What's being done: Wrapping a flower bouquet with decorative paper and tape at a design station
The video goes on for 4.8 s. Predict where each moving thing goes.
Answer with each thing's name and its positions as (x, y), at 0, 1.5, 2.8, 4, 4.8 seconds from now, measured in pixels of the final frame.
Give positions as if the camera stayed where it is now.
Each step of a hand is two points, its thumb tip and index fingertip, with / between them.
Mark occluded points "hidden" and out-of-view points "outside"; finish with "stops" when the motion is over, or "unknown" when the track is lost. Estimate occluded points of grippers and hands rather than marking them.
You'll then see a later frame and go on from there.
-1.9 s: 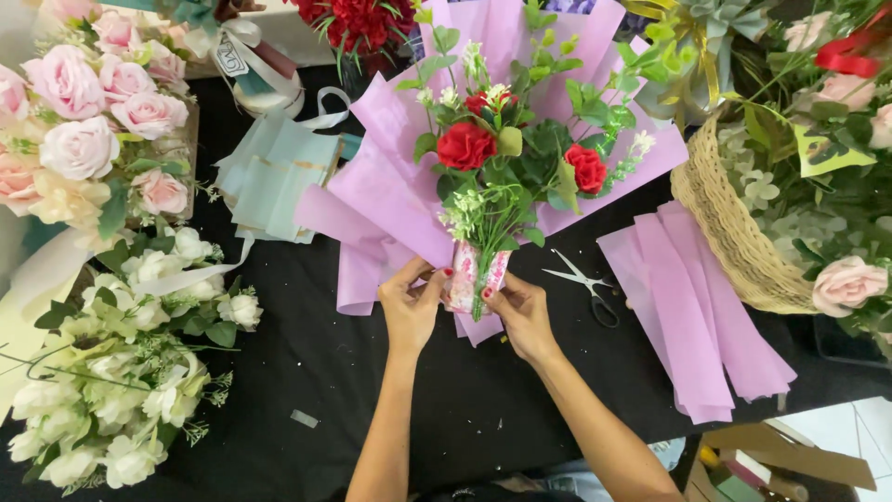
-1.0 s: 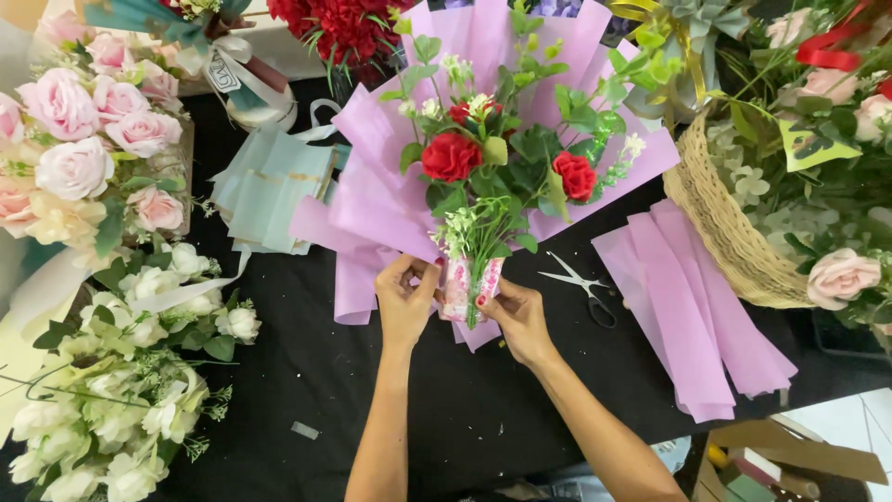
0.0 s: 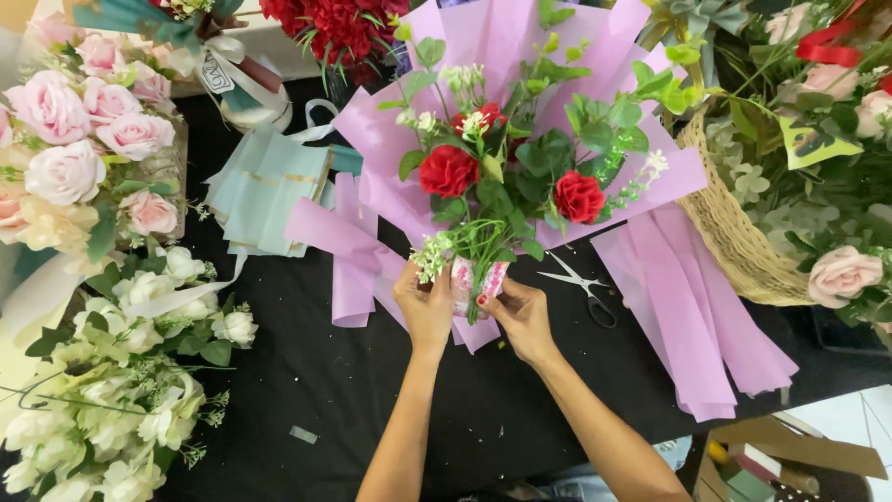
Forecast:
red rose bouquet in lilac wrapping paper: (499, 170) (502, 180) (496, 180) (411, 145) (437, 162)
left hand: (448, 263)/(447, 259) (447, 269)/(445, 272) (462, 284)/(454, 282) (420, 255)/(411, 260) (439, 267)/(429, 271)
right hand: (474, 296)/(475, 293) (474, 300)/(477, 300) (473, 304)/(474, 292) (536, 203)/(555, 181) (544, 187)/(557, 177)

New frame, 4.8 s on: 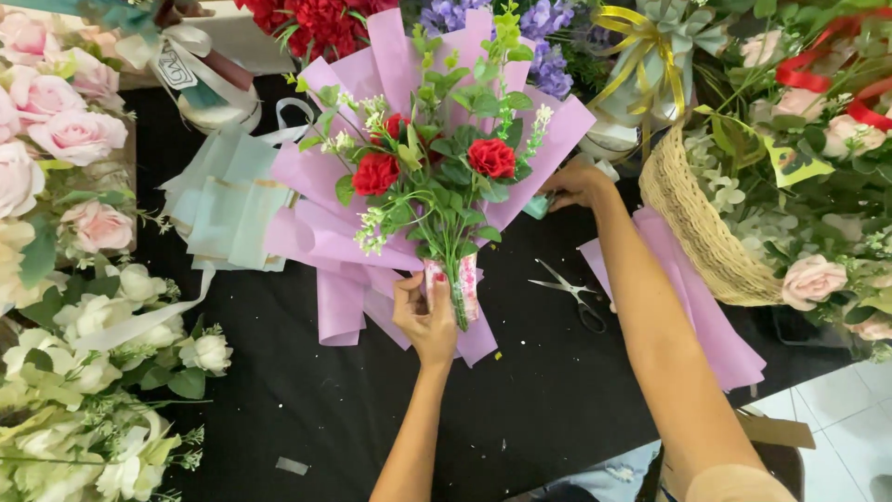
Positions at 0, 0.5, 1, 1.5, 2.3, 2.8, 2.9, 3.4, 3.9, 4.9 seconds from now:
red rose bouquet in lilac wrapping paper: (435, 170) (438, 171) (456, 179) (444, 180) (457, 181) (461, 178) (460, 178) (456, 180) (458, 180) (506, 181)
left hand: (439, 280)/(428, 284) (444, 280)/(431, 285) (449, 280)/(434, 282) (448, 283)/(432, 285) (445, 284)/(427, 283) (450, 284)/(428, 283) (450, 284)/(429, 281) (452, 283)/(429, 276) (453, 283)/(440, 277) (477, 289)/(462, 281)
right hand: (533, 194)/(544, 184) (557, 190)/(562, 192) (562, 217)/(565, 216) (444, 288)/(468, 208) (444, 275)/(470, 203) (443, 276)/(474, 211) (438, 276)/(478, 203) (442, 279)/(478, 183) (444, 273)/(469, 186) (478, 282)/(484, 281)

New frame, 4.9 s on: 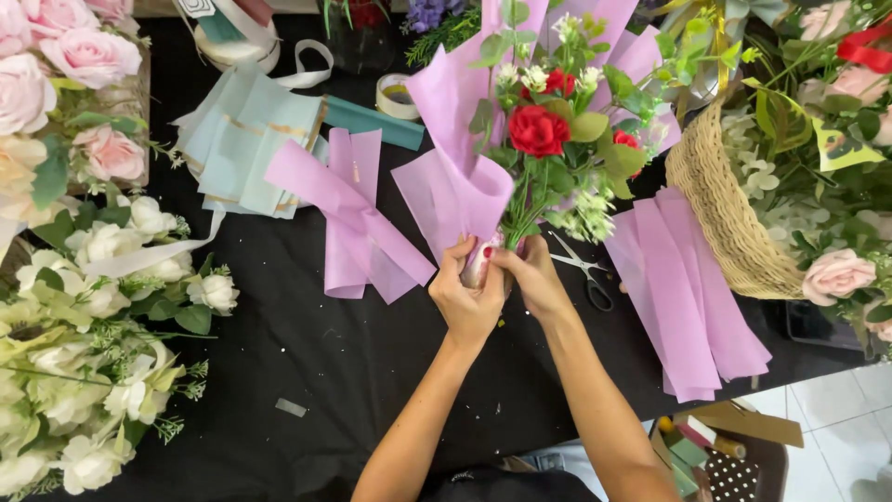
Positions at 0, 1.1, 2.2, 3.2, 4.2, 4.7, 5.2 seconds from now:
red rose bouquet in lilac wrapping paper: (532, 142) (516, 158) (470, 122) (474, 134) (407, 120) (428, 126) (429, 125)
left hand: (490, 252)/(475, 242) (500, 288)/(493, 251) (463, 259)/(446, 213) (481, 268)/(457, 216) (407, 249)/(451, 226) (427, 246)/(469, 213) (426, 243)/(469, 219)
right hand: (491, 247)/(496, 247) (493, 281)/(520, 273) (496, 282)/(507, 254) (570, 142)/(578, 142) (552, 219)/(550, 200) (485, 267)/(480, 265) (464, 263)/(461, 250)

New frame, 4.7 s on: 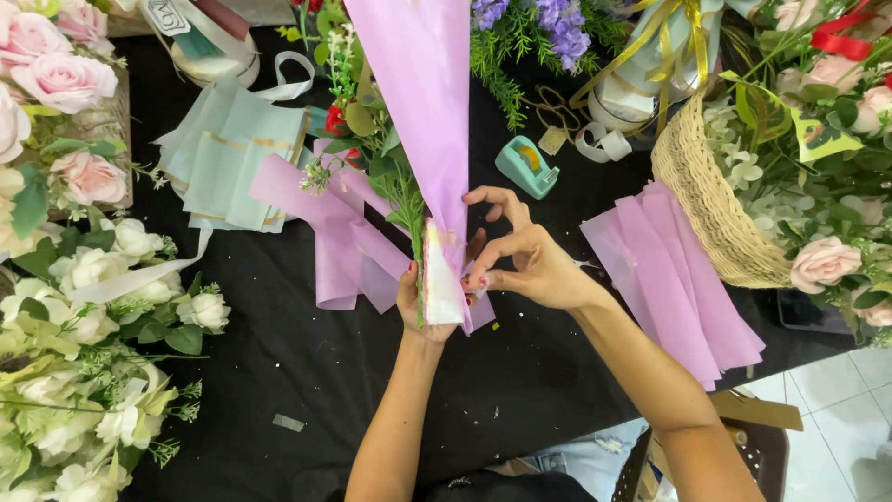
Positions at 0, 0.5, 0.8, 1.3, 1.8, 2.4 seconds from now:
red rose bouquet in lilac wrapping paper: (407, 142) (407, 143) (391, 141) (389, 143) (401, 145) (416, 142)
left hand: (413, 264)/(454, 227) (412, 260)/(454, 233) (414, 257)/(433, 227) (411, 264)/(431, 231) (431, 273)/(426, 233) (463, 268)/(421, 231)
right hand: (470, 286)/(465, 284) (450, 282)/(445, 269) (457, 283)/(452, 272) (462, 283)/(460, 276) (459, 283)/(488, 197) (506, 254)/(543, 190)

